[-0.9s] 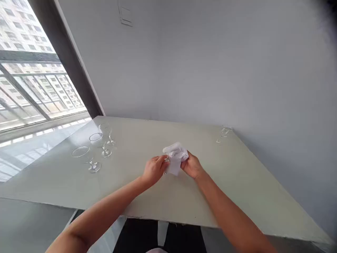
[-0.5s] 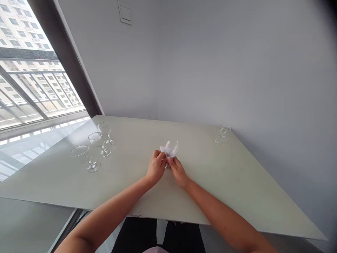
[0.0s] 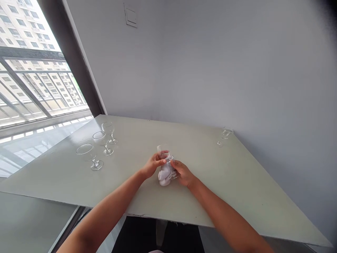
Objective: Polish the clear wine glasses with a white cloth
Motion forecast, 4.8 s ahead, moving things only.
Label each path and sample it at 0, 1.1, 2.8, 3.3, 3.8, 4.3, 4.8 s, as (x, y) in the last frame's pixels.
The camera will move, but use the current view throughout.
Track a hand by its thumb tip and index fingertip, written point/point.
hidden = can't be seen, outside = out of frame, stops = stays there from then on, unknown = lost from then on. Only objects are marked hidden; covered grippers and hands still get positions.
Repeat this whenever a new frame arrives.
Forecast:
white cloth: (166, 174) (170, 166) (172, 183) (172, 183) (172, 183) (172, 182) (172, 174)
clear wine glass: (165, 157) (154, 152) hidden (212, 135) stops
left hand: (167, 160)/(169, 152) (163, 151)/(164, 148) (168, 158)/(169, 151) (167, 159)/(169, 155) (160, 152)/(161, 148) (91, 166)/(74, 169) (103, 160)/(102, 158)
right hand: (171, 160)/(167, 166) (176, 161)/(173, 158) unknown

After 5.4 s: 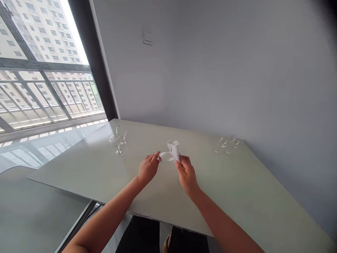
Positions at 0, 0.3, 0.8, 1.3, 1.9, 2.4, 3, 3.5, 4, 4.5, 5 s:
white cloth: (174, 151) (174, 171) (176, 173) (179, 175) (179, 176) (178, 179) (178, 179) (183, 171) (196, 155) (179, 168) (182, 159)
clear wine glass: (166, 156) (166, 162) (173, 165) (174, 168) (176, 170) (173, 176) (175, 172) (176, 173) (170, 163) (176, 167) (179, 157)
left hand: (156, 160)/(160, 153) (157, 162)/(163, 156) (166, 166)/(171, 160) (170, 173)/(171, 169) (170, 170)/(169, 170) (170, 173)/(166, 183) (172, 176)/(169, 172) (171, 170)/(171, 182) (168, 167)/(168, 173) (170, 173)/(173, 175) (175, 165)/(175, 161)
right hand: (179, 161)/(175, 158) (173, 169)/(168, 166) (176, 173)/(172, 170) (178, 176)/(178, 177) (179, 180)/(180, 181) (181, 190)/(179, 188) (180, 186)/(175, 182) (192, 175)/(181, 172) (199, 164)/(194, 157) (180, 158)/(181, 166) (187, 156)/(183, 161)

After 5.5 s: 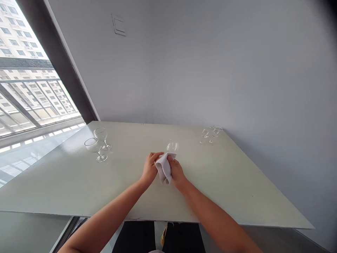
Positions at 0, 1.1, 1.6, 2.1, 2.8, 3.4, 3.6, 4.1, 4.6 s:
white cloth: (164, 167) (171, 159) (160, 168) (158, 178) (164, 175) stops
clear wine glass: (171, 150) (147, 149) (147, 148) (137, 145) (184, 135) (194, 133) stops
left hand: (161, 156)/(162, 151) (150, 149)/(149, 144) (153, 151)/(154, 150) (147, 149)/(138, 142) (168, 174)/(171, 164) (169, 172)/(171, 164) (168, 172)/(171, 164) (168, 172)/(171, 164) (160, 161)/(159, 152)
right hand: (169, 155)/(163, 160) (174, 149)/(171, 154) (159, 165)/(159, 162) (161, 166)/(161, 163) (183, 140)/(181, 142) (192, 139)/(191, 140) (194, 141)/(194, 139) (201, 142)/(198, 144) (202, 142)/(199, 143)

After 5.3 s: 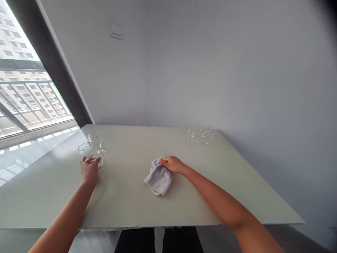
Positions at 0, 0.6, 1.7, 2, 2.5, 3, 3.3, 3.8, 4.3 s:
white cloth: (159, 178) (171, 168) (168, 178) (170, 176) (169, 171) (163, 178) (163, 178) (166, 180) (171, 171)
clear wine glass: (88, 153) (129, 147) (163, 164) (165, 162) (165, 160) (159, 165) (159, 166) (160, 165) (158, 171)
left hand: (102, 157)/(88, 155) (135, 151)/(134, 149) (159, 166)/(162, 162) (161, 166)/(162, 158) (159, 166)/(158, 159) (151, 167)/(153, 163) (153, 168)/(151, 169) (155, 170)/(155, 166) (153, 174)/(149, 179)
right hand: (160, 161)/(162, 166) (176, 154)/(174, 151) (167, 173)/(163, 169) (172, 167)/(166, 163) (170, 161)/(166, 160) (164, 171)/(161, 169) (165, 177)/(160, 168) (167, 171)/(161, 166) (177, 169)/(168, 167)

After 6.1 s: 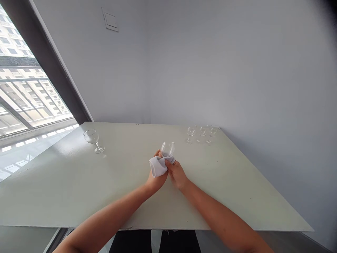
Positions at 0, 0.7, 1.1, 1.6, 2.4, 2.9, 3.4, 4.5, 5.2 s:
white cloth: (160, 165) (163, 176) (163, 169) (176, 148) (158, 176) (152, 187) (152, 187) (152, 187) (155, 179)
clear wine glass: (167, 151) (157, 157) (153, 156) (143, 146) (148, 152) (142, 148) (172, 146) (190, 139) (190, 139)
left hand: (170, 165)/(169, 154) (162, 162)/(163, 153) (159, 159)/(159, 151) (140, 145)/(146, 146) (143, 149)/(147, 144) (149, 152)/(144, 143) (164, 170)/(162, 154) (124, 143)/(123, 139) (102, 141)/(94, 139)
right hand: (167, 159)/(162, 157) (165, 170)/(163, 170) (167, 165)/(165, 165) (176, 158)/(175, 158) (160, 165)/(159, 169) (161, 161)/(161, 157) (172, 154)/(171, 153) (179, 156)/(182, 163) (165, 162)/(167, 166)

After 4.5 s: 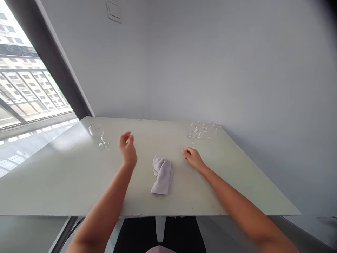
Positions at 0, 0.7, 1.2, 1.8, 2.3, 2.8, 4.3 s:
white cloth: (162, 176) (164, 170) (180, 151) (165, 162) (167, 162) (165, 171) (165, 165)
clear wine glass: (98, 134) (97, 134) (153, 135) (161, 149) (166, 152) (160, 160) (163, 156)
left hand: (131, 136)/(130, 133) (106, 135)/(98, 133) (147, 141)/(147, 137) (162, 156)/(158, 142) (160, 154)/(165, 146) (159, 164)/(155, 168) (157, 158)/(158, 155)
right hand: (183, 150)/(185, 156) (170, 155)/(172, 159) (184, 149)/(184, 144) (167, 159)/(164, 149) (169, 157)/(166, 155) (167, 169)/(163, 165) (169, 161)/(166, 158)

